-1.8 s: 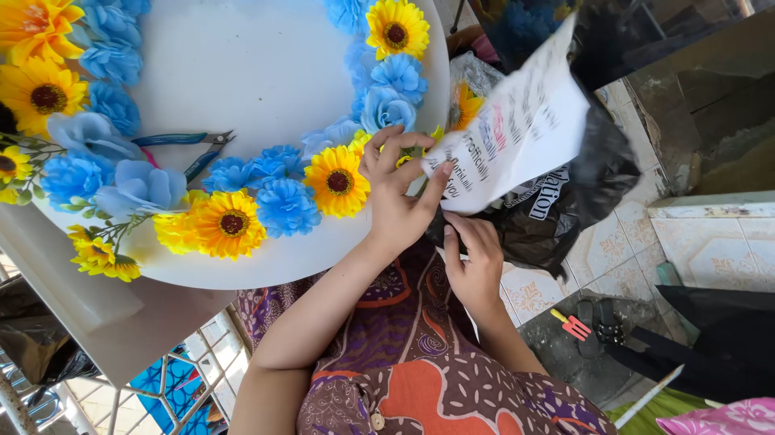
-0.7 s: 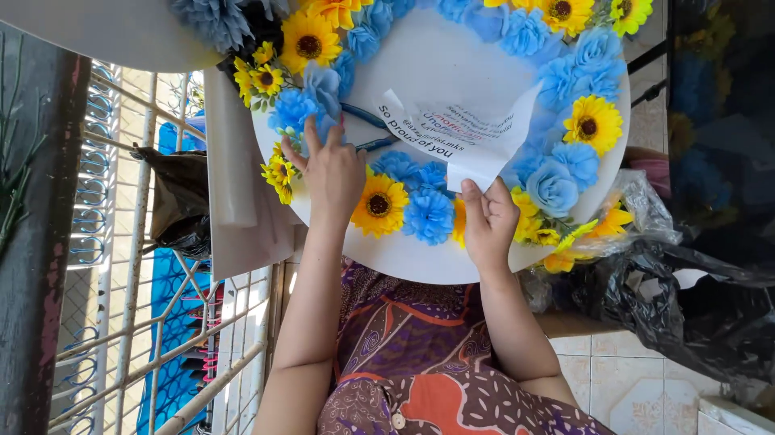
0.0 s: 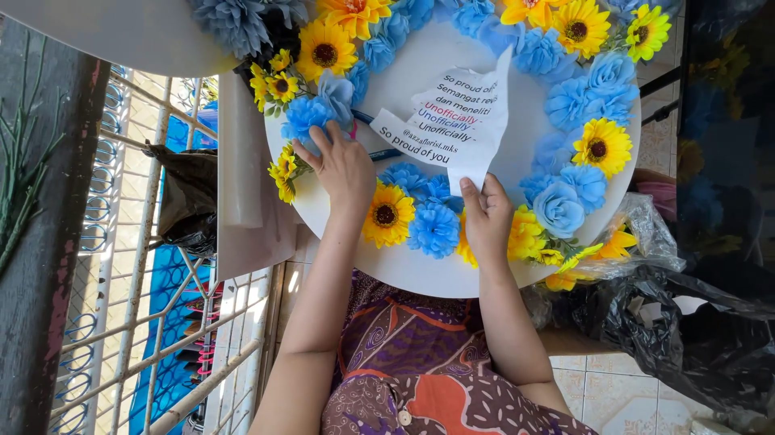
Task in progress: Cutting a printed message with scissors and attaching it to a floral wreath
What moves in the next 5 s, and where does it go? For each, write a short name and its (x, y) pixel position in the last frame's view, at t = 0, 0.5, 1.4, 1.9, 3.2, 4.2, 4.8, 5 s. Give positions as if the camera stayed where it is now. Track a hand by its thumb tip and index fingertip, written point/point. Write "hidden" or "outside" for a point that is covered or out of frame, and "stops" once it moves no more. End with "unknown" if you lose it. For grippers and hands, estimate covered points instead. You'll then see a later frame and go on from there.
white printed message sheet: (453, 118) (477, 123) (491, 106) (494, 104) (513, 103) (505, 104) stops
pink-handled scissors: (352, 130) (369, 127) (407, 147) (452, 181) (452, 203) (456, 212) stops
left hand: (347, 151)/(348, 153) (358, 140)/(360, 141) (413, 167)/(433, 151) (445, 209)/(469, 198) (451, 228)/(460, 187) (445, 232)/(448, 203) (441, 229)/(453, 199) (439, 229)/(450, 199)
right hand: (463, 182)/(466, 173) (499, 179)/(501, 178) (493, 181)/(503, 161) (493, 182)/(505, 161) (492, 185)/(523, 163) (484, 185)/(522, 159) stops

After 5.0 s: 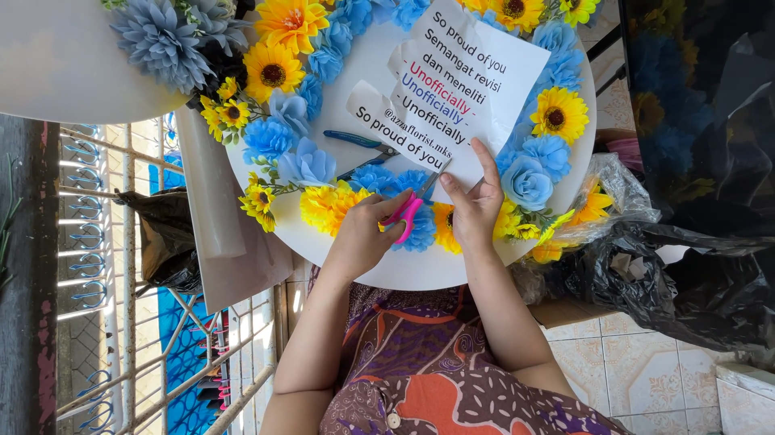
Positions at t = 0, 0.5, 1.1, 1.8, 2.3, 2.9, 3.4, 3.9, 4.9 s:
white printed message sheet: (448, 88) (441, 95) (423, 103) (410, 111) (406, 110) (412, 113) (428, 98) (437, 98) (480, 110)
pink-handled scissors: (415, 203) (414, 203) (413, 203) (397, 203) (398, 205) (405, 202) (415, 196) (419, 193) (409, 198)
left hand: (404, 226)/(409, 193) (402, 225)/(408, 191) (400, 221)/(406, 190) (382, 226)/(392, 197) (385, 225)/(395, 199) (391, 222)/(399, 195) (403, 219)/(406, 186) (407, 216)/(411, 180) (404, 207)/(410, 188)
right hand: (439, 176)/(473, 140) (434, 179)/(482, 140) (426, 185)/(476, 137) (418, 190)/(461, 140) (415, 193)/(454, 143) (448, 175)/(459, 150) (442, 173)/(485, 132) (435, 178)/(486, 135) (431, 183)/(479, 139)

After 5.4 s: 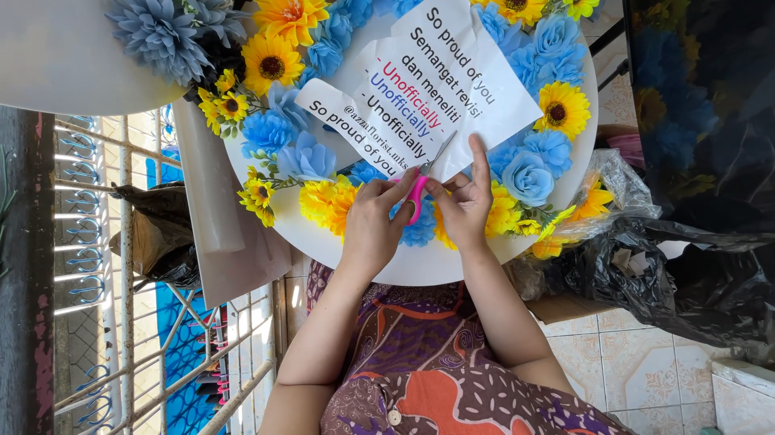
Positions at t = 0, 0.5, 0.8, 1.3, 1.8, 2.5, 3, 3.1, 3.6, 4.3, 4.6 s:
white printed message sheet: (424, 94) (429, 130) (417, 169) (391, 159) (428, 98) (537, 95) (528, 94) (526, 94) (533, 96) (544, 101) (543, 99)
pink-handled scissors: (420, 184) (374, 192) (339, 205) (337, 206) (329, 176) (450, 223) (444, 205) stops
left hand: (410, 207)/(413, 174) (362, 205)/(371, 190) (332, 212)/(344, 200) (323, 220)/(336, 196) (321, 201)/(320, 161) (447, 247)/(441, 203) (449, 224)/(438, 186) (449, 224)/(436, 186) (446, 222)/(439, 185) stops
right hand: (427, 185)/(474, 138) (478, 170)/(490, 147) (444, 177)/(449, 170) (428, 183)/(438, 152) (435, 182)/(452, 147) (478, 166)/(517, 144) (460, 168)/(512, 140) (461, 168)/(512, 140) (463, 166)/(517, 142) (469, 167)/(526, 148) (469, 166)/(523, 148)

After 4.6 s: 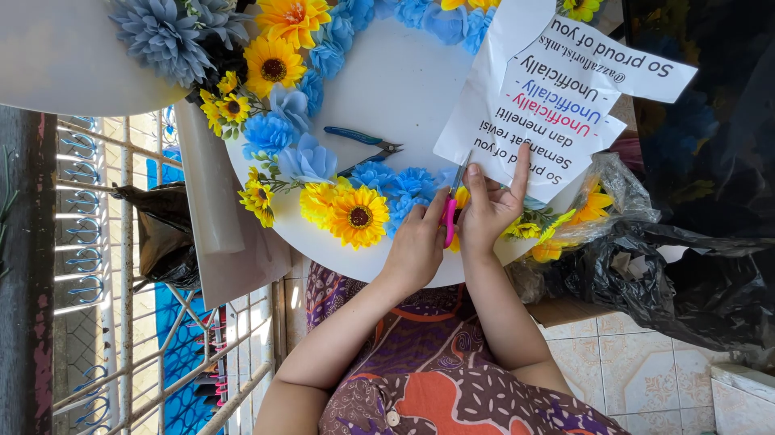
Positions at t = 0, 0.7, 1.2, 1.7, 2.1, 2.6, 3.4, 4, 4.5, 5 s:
white printed message sheet: (547, 99) (547, 94) (543, 94) (531, 94) (527, 95) (520, 95) (517, 95) (508, 92) (499, 90) (489, 88)
pink-handled scissors: (452, 205) (453, 202) (450, 195) (446, 193) (442, 194) (438, 189) (435, 188) (424, 185) stops
left hand: (448, 228)/(444, 191) (451, 226)/(446, 188) (450, 221)/(441, 186) (447, 216)/(435, 182) (445, 216)/(431, 182) (441, 212)/(426, 180) (435, 208)/(423, 178) (420, 203)/(414, 175) stops
right hand: (473, 166)/(527, 148) (472, 165)/(527, 145) (465, 169)/(521, 147) (457, 172)/(514, 146) (455, 174)/(510, 146) (452, 174)/(507, 144) (451, 178)/(503, 148) (445, 180)/(493, 147) (444, 182)/(485, 148) (441, 183)/(480, 144)

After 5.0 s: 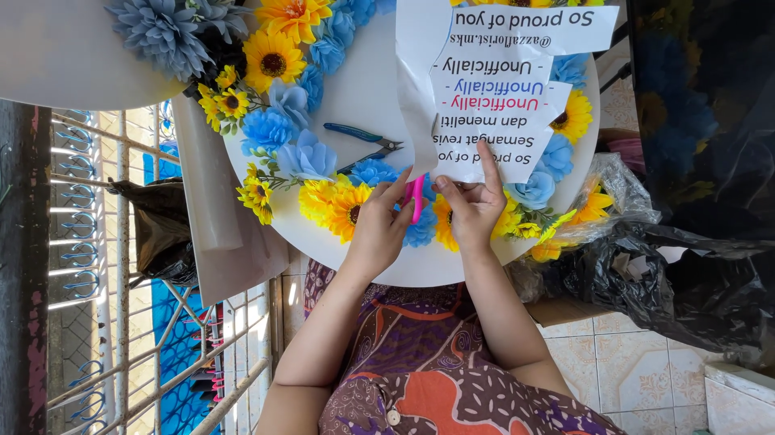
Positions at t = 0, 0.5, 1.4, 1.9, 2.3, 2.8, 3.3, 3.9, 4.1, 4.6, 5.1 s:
white printed message sheet: (490, 87) (488, 87) (488, 91) (487, 93) (494, 96) (507, 104) (507, 108) (469, 103) (426, 105) stops
pink-handled scissors: (419, 185) (421, 184) (422, 177) (423, 179) (429, 186) (427, 172) (426, 172) (416, 175) (425, 184) (397, 200) (409, 205)
blank white paper strip: hidden hidden hidden hidden hidden hidden hidden (395, 90) (424, 96) (468, 137) (463, 162)
left hand: (418, 202)/(412, 174) (421, 199)/(411, 172) (428, 200)/(415, 165) (434, 196)/(415, 165) (431, 201)/(412, 164) (439, 193)/(418, 161) (440, 191)/(421, 159) (430, 198)/(412, 167) (434, 210)/(421, 175) (389, 218)/(388, 184) (394, 228)/(388, 207)
right hand: (442, 182)/(482, 144) (440, 181)/(477, 144) (441, 184)/(478, 147) (434, 186)/(471, 150) (437, 190)/(475, 154) (440, 190)/(473, 160) (435, 193)/(458, 170) (436, 169)/(460, 139) (431, 171)/(473, 141) (482, 165)/(490, 163) (462, 174)/(469, 169)

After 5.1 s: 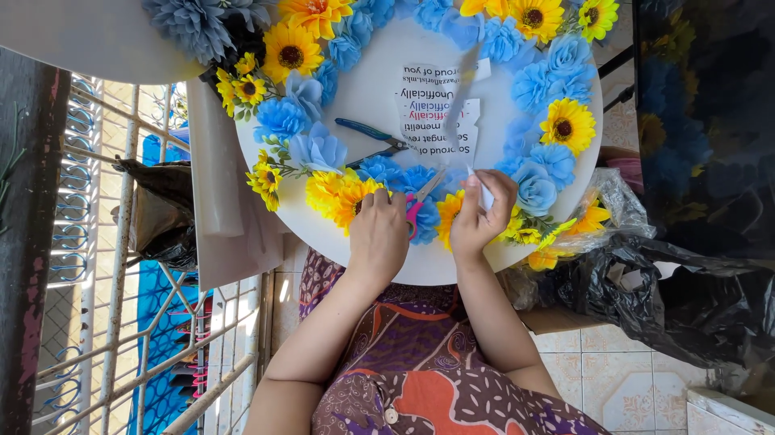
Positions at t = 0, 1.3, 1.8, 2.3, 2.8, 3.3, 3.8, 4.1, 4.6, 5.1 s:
pink-handled scissors: (417, 203) (378, 201) stops
blank white paper strip: (475, 163) (255, 186) (174, 222) (151, 202) (161, 213) (161, 216) (176, 216) (183, 220) (180, 233) hidden
left hand: (400, 225)/(396, 204) (238, 218)/(242, 203) (157, 244)/(150, 248) (136, 232)/(123, 227) (156, 229)/(150, 227) (166, 233)/(165, 230) (204, 232)/(187, 220) (211, 236)/(206, 230) (188, 240)/(180, 227) (189, 209)/(186, 194)
right hand: (473, 176)/(481, 171) (282, 229)/(282, 170) (179, 220)/(178, 206) (168, 192)/(167, 179) (161, 190)/(159, 192) (156, 193)/(153, 195) (176, 194)/(176, 196) (173, 196)/(170, 202) (183, 175)/(130, 181) (224, 153)/(208, 134)

